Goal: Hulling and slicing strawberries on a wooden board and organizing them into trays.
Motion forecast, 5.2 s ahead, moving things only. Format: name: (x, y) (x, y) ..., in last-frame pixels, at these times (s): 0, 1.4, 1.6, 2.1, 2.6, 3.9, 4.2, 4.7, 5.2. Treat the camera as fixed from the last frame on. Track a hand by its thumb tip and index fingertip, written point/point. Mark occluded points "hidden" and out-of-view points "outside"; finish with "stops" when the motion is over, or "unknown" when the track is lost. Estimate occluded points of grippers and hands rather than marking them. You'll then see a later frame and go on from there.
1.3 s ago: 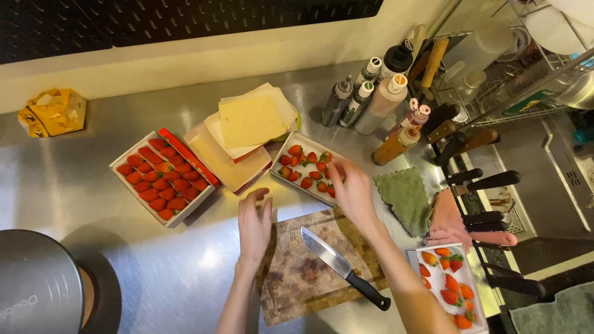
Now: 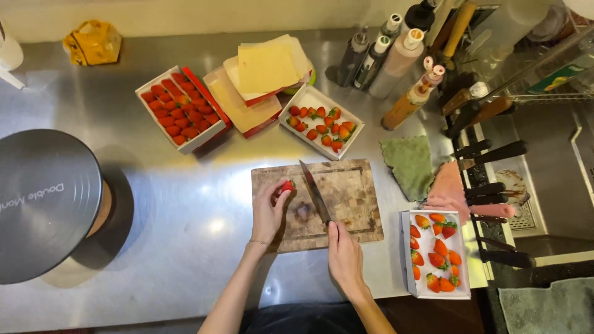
black-handled kitchen knife: (318, 200) (306, 206) (307, 207) (293, 186) (329, 216) (420, 252) (416, 252) (315, 218) (304, 224)
small red strawberry: (288, 186) (286, 186) (287, 185) (287, 187) (277, 193) (216, 166) stops
red strawberry: hidden hidden hidden hidden hidden hidden (334, 134) (286, 204) (283, 206)
left hand: (287, 190)/(287, 182) (287, 194)/(286, 180) (287, 195)/(286, 180) (287, 191)/(288, 182) (277, 203)/(270, 189) (340, 144)/(332, 131) (337, 140)/(325, 127) (287, 212)/(285, 198) (282, 214)/(283, 203)
right hand: (333, 226)/(328, 227) (318, 227)/(323, 234) (316, 229)/(323, 236) (298, 206)/(309, 205) (338, 244)/(340, 243) (411, 278)/(406, 281) (407, 275)/(401, 286) (331, 243)/(327, 248) (316, 246)/(322, 255)

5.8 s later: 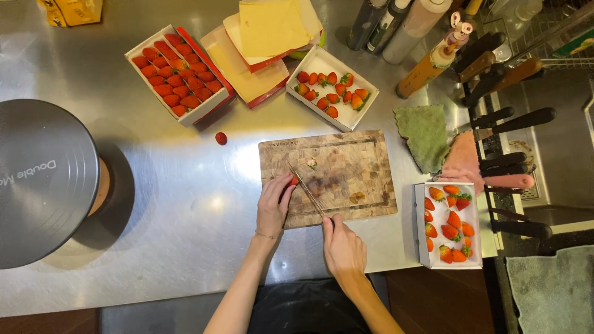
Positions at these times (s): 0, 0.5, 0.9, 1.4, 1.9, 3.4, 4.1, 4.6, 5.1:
black-handled kitchen knife: (311, 197) (306, 191) (308, 195) (358, 186) (348, 190) (326, 203) (326, 199) (365, 174) (389, 180)
red strawberry: (294, 181) (294, 180) (292, 179) (292, 171) (287, 163) (287, 170) (294, 174) (218, 171) (220, 169)
left hand: (295, 189)/(292, 176) (293, 189)/(293, 174) (294, 188)/(291, 175) (303, 179)/(288, 160) (281, 170)/(284, 155) (286, 176)/(286, 170) (303, 175)/(299, 165) (228, 170)/(220, 161) (344, 178)/(327, 146)
right hand: (326, 219)/(332, 229) (317, 212)/(326, 217) (318, 219)/(327, 218) (364, 209)/(365, 215) (361, 216)/(353, 225) (339, 228)/(346, 228) (335, 218)/(348, 208) (372, 198)/(386, 196) (392, 205)/(405, 205)

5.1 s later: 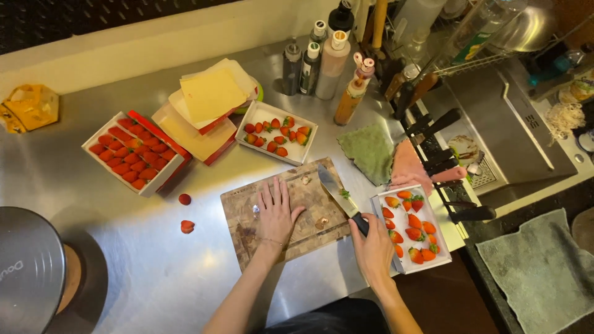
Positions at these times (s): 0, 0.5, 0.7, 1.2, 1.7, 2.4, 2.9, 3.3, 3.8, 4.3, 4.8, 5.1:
black-handled kitchen knife: (343, 199) (319, 207) (335, 217) (477, 238) (482, 237) (286, 228) (290, 227) (287, 222) (286, 222) (286, 222) (290, 227) (308, 223)
large red strawberry: (414, 221) (414, 221) (414, 221) (414, 221) (420, 209) (269, 218) (265, 215) (263, 212) (265, 209) (265, 208) (261, 208) (252, 221)
left hand: (306, 206)/(284, 181) (313, 196)/(314, 195) (301, 183)/(299, 182) (392, 213)/(403, 210) (422, 211)/(423, 204) (271, 224)/(266, 211) (264, 221)/(266, 208) (266, 218)/(262, 206) (267, 216)/(263, 204) (268, 216)/(263, 204) (263, 215)/(259, 204) (254, 230)/(242, 217)
right hand: (351, 221)/(363, 218) (327, 222)/(337, 215) (346, 238)/(357, 232) (481, 260)/(455, 261) (487, 261)/(461, 267) (303, 250)/(307, 257) (303, 247)/(312, 255) (300, 243)/(308, 248) (299, 245)/(308, 250) (297, 244)/(307, 249) (299, 248)/(311, 250) (322, 244)/(329, 248)

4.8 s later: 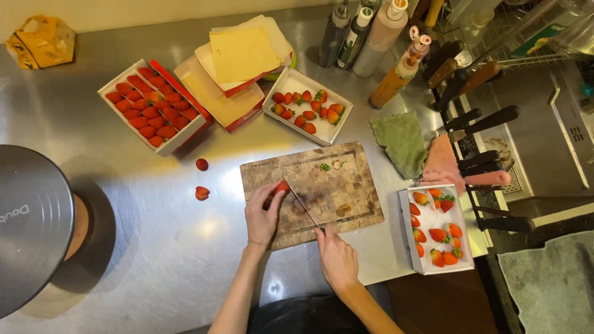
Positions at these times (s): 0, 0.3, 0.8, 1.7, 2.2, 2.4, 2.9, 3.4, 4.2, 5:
black-handled kitchen knife: (307, 211) (328, 210) (332, 207) (314, 208) (309, 212) (309, 212) (299, 199) (312, 214) (328, 206) (363, 240)
large red strawberry: (282, 187) (276, 200) (282, 212) (281, 185) (283, 183) (285, 184) (286, 182) (281, 185) (275, 189) (330, 171)
left hand: (283, 195)/(280, 182) (276, 210)/(265, 195) (280, 221)/(276, 203) (290, 192)/(278, 172) (284, 190)/(279, 179) (287, 192)/(281, 181) (286, 190)/(286, 183) (282, 195)/(278, 187) (283, 194)/(272, 171) (319, 178)/(322, 165)
right hand: (315, 234)/(327, 237) (341, 234)/(347, 238) (343, 224)/(349, 223) (332, 235)/(334, 239) (322, 237)/(331, 242) (321, 238)/(332, 241) (304, 220)/(318, 222) (330, 233)/(329, 255) (339, 236)/(349, 226) (373, 266)/(378, 262)

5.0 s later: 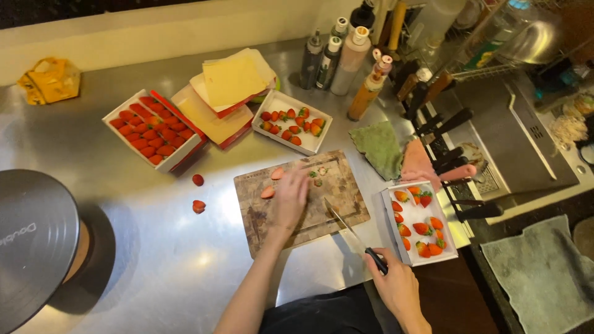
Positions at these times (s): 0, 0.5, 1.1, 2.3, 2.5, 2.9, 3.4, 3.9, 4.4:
black-handled kitchen knife: (355, 235) (461, 247) (504, 236) (463, 242) (456, 236) (320, 189) (304, 206) (346, 190) (433, 176)
orange-red strawberry: (404, 230) (404, 230) hidden hidden (405, 206) (293, 190) (283, 194) (324, 187) hidden
left hand: (310, 181)/(311, 169) (333, 168)/(328, 158) (413, 223)/(424, 214) (392, 232)/(403, 224) (400, 209)/(404, 199) (294, 197)/(290, 182) (289, 200)/(281, 189) (330, 195)/(328, 182) (407, 228)/(413, 212)
right hand: (366, 257)/(371, 255) (460, 276)/(450, 274) (499, 263)/(481, 264) (447, 265)/(438, 269) (434, 257)/(420, 265) (339, 207)/(331, 222) (321, 222)/(327, 227) (358, 214)/(344, 223) (437, 204)/(419, 208)

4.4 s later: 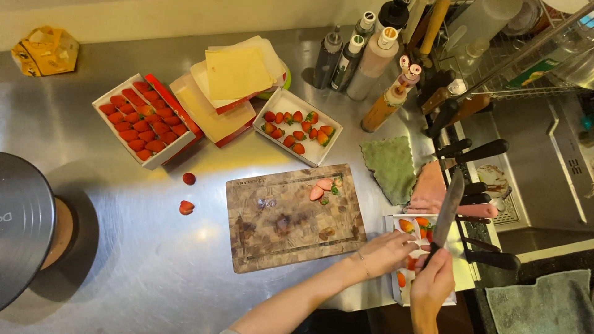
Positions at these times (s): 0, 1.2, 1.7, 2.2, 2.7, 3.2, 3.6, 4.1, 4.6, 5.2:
black-handled kitchen knife: (445, 218) (311, 213) (291, 227) (289, 228) (298, 234) (293, 236) (290, 234) (297, 237) (305, 232) (329, 230)
small red strawberry: (300, 135) (276, 198) (277, 219) (277, 220) (267, 208) (269, 208) (269, 207) (266, 209) (260, 218) (265, 210)
left hand: (406, 264)/(416, 249) (283, 203)/(277, 193) (279, 229)/(274, 217) (275, 230)/(275, 217) (269, 221)/(272, 208) (269, 217)/(265, 207) (268, 217)/(264, 206) (265, 213)/(265, 201) (266, 227)/(258, 211) (262, 224)/(269, 211)
right hand: (443, 251)/(423, 249) (328, 238)/(320, 245) (308, 253)/(311, 259) (302, 254)/(312, 260) (314, 261)/(321, 269) (309, 262)/(318, 268) (306, 262)/(317, 263) (313, 265)/(320, 252) (321, 261)/(333, 250) (340, 260)/(354, 251)

